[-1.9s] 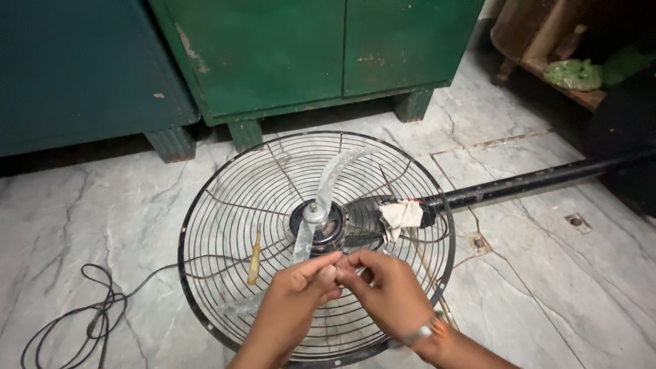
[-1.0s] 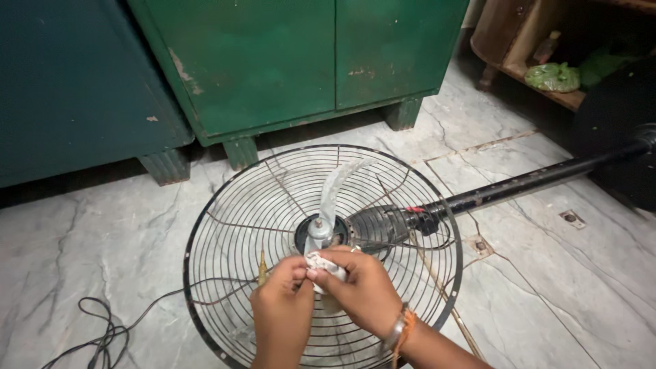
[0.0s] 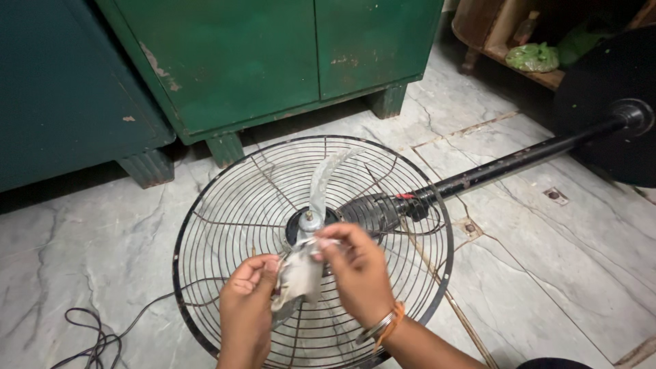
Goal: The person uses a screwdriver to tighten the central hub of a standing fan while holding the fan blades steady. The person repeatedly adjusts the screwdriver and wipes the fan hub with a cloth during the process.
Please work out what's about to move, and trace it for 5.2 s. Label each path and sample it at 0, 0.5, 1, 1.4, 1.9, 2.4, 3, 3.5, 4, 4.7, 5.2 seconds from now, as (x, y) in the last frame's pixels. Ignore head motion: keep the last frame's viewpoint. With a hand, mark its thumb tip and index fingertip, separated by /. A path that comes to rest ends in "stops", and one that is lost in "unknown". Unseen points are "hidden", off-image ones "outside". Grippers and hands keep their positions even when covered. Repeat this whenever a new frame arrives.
off-white cloth rag: (298, 273) (301, 297) (304, 298) (322, 286) (416, 223) stops
yellow-handled screwdriver: (253, 253) (253, 253) (253, 253) (253, 253) (253, 253) (243, 266) (247, 248) (242, 259) stops
left hand: (271, 262)/(280, 260) (295, 272)/(297, 270) (292, 267)/(281, 254) (286, 263)/(283, 252) (250, 263)/(258, 271) (301, 297)/(275, 282) (277, 291)/(262, 275) (254, 273)/(234, 273) (247, 282)/(229, 282) (242, 281)/(226, 284) (242, 281)/(227, 284)
right hand: (317, 249)/(312, 240) (303, 271)/(298, 263) (311, 272)/(308, 260) (338, 254)/(333, 244) (359, 219)/(359, 211) (302, 224)/(301, 216) (317, 214)/(302, 208) (343, 235)/(334, 208) (318, 284)/(327, 254) (287, 294)/(314, 244) (362, 248)/(367, 231)

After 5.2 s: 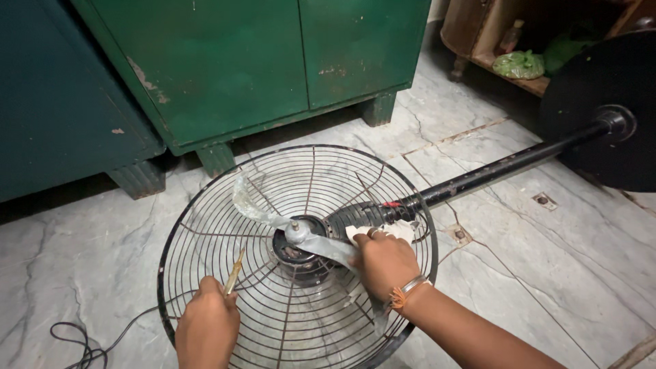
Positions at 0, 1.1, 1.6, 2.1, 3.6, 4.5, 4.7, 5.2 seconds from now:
yellow-handled screwdriver: (235, 274) (234, 276) (233, 285) (258, 308) (282, 320) stops
left hand: (232, 293)/(217, 297) (233, 294)/(217, 296) (236, 305)/(218, 303) (276, 321)/(254, 313) (253, 274)/(282, 262) (296, 237)/(293, 223) stops
right hand: (352, 260)/(357, 243) (360, 237)/(356, 218) (343, 252)/(340, 214) (337, 259)/(340, 214) (300, 284)/(303, 274) (295, 248)/(306, 242) (298, 249)/(308, 245) (301, 247)/(308, 248)

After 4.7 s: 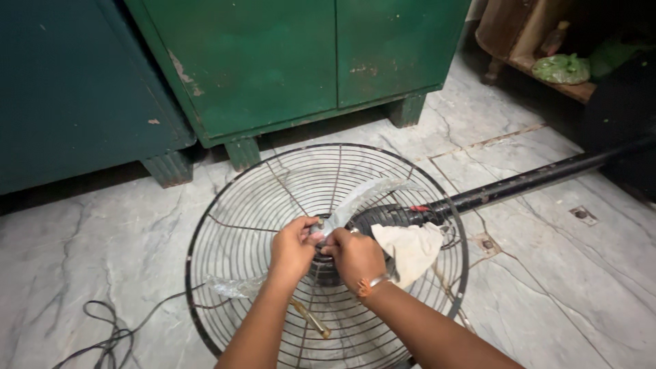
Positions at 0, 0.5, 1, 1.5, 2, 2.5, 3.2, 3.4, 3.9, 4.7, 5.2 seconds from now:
left hand: (320, 235)/(317, 220) (323, 234)/(319, 220) (324, 236)/(317, 226) (329, 236)/(316, 230) (332, 234)/(315, 231) (335, 238)/(315, 225) (326, 241)/(314, 221) (327, 239)/(316, 219) (324, 244)/(314, 224) (324, 242)/(314, 222) (331, 247)/(317, 223)
right hand: (324, 248)/(334, 244) (327, 246)/(334, 247) (332, 240)/(340, 239) (342, 234)/(345, 232) (341, 236)/(343, 231) (342, 234)/(348, 233) (344, 232)/(348, 230) (345, 233)/(348, 231) (344, 231)/(347, 229) (342, 233)/(345, 234) (344, 238)/(347, 239)

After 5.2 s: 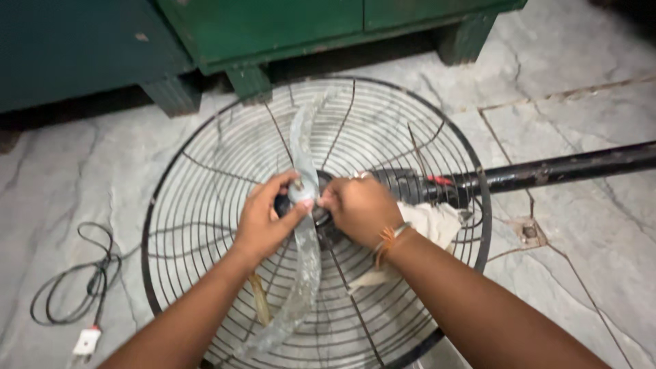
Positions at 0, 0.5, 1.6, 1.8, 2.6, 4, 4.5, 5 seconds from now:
left hand: (308, 206)/(296, 175) (311, 201)/(299, 178) (306, 199)/(297, 178) (305, 199)/(299, 178) (300, 232)/(297, 170) (305, 189)/(293, 174) stops
right hand: (324, 197)/(330, 198) (319, 199)/(326, 196) (324, 202)/(328, 195) (319, 205)/(325, 200) (324, 203)/(325, 199) (304, 223)/(310, 217) (307, 217)/(309, 208) (309, 217)/(310, 209)

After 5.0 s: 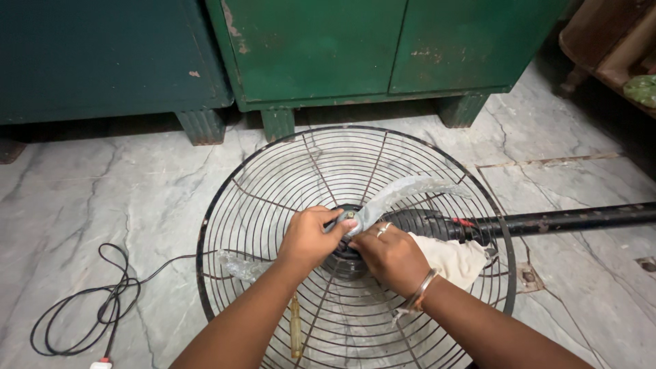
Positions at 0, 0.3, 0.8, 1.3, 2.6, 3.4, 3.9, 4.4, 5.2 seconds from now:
left hand: (354, 225)/(338, 211) (353, 224)/(337, 212) (354, 223)/(339, 210) (352, 224)/(337, 212) (355, 219)/(338, 211) (355, 221)/(352, 205) stops

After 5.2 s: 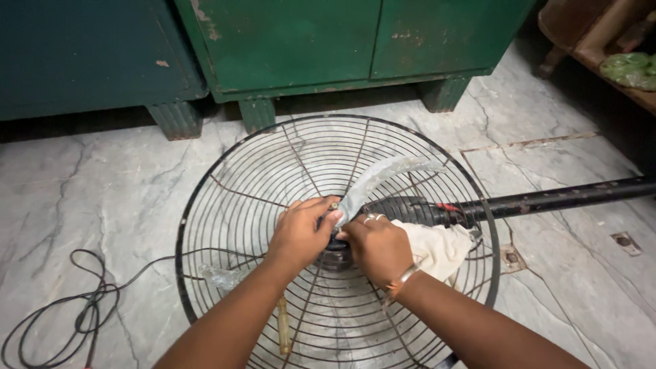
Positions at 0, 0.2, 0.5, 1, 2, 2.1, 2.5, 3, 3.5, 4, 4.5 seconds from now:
small metal screw: hidden hidden hidden hidden (381, 228) (378, 230) (379, 219) (344, 230) hidden hidden hidden
right hand: (343, 233)/(346, 231) (345, 235)/(348, 231) (345, 237)/(349, 233) (350, 236)/(351, 229) (391, 226)/(386, 235) (391, 228)/(384, 238) (388, 219)/(382, 229) (345, 236)/(349, 237) stops

